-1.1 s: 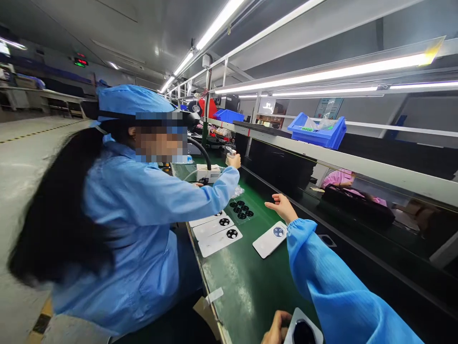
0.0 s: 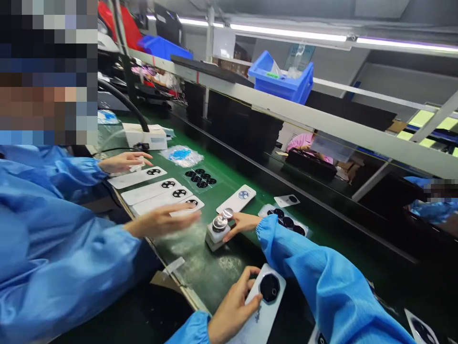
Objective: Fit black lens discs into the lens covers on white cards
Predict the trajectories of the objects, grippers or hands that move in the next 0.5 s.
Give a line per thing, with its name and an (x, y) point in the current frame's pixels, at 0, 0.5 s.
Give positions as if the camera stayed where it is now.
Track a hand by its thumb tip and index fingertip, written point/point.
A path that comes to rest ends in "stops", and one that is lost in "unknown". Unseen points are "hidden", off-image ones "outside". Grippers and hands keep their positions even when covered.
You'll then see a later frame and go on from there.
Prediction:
white phone back cover with black lens disc: (260, 310) (273, 337)
small dispenser bottle with metal cap: (218, 232) (276, 231)
left hand: (269, 298)/(265, 282) (282, 309)/(270, 287)
right hand: (219, 237)/(214, 230) (278, 242)/(270, 224)

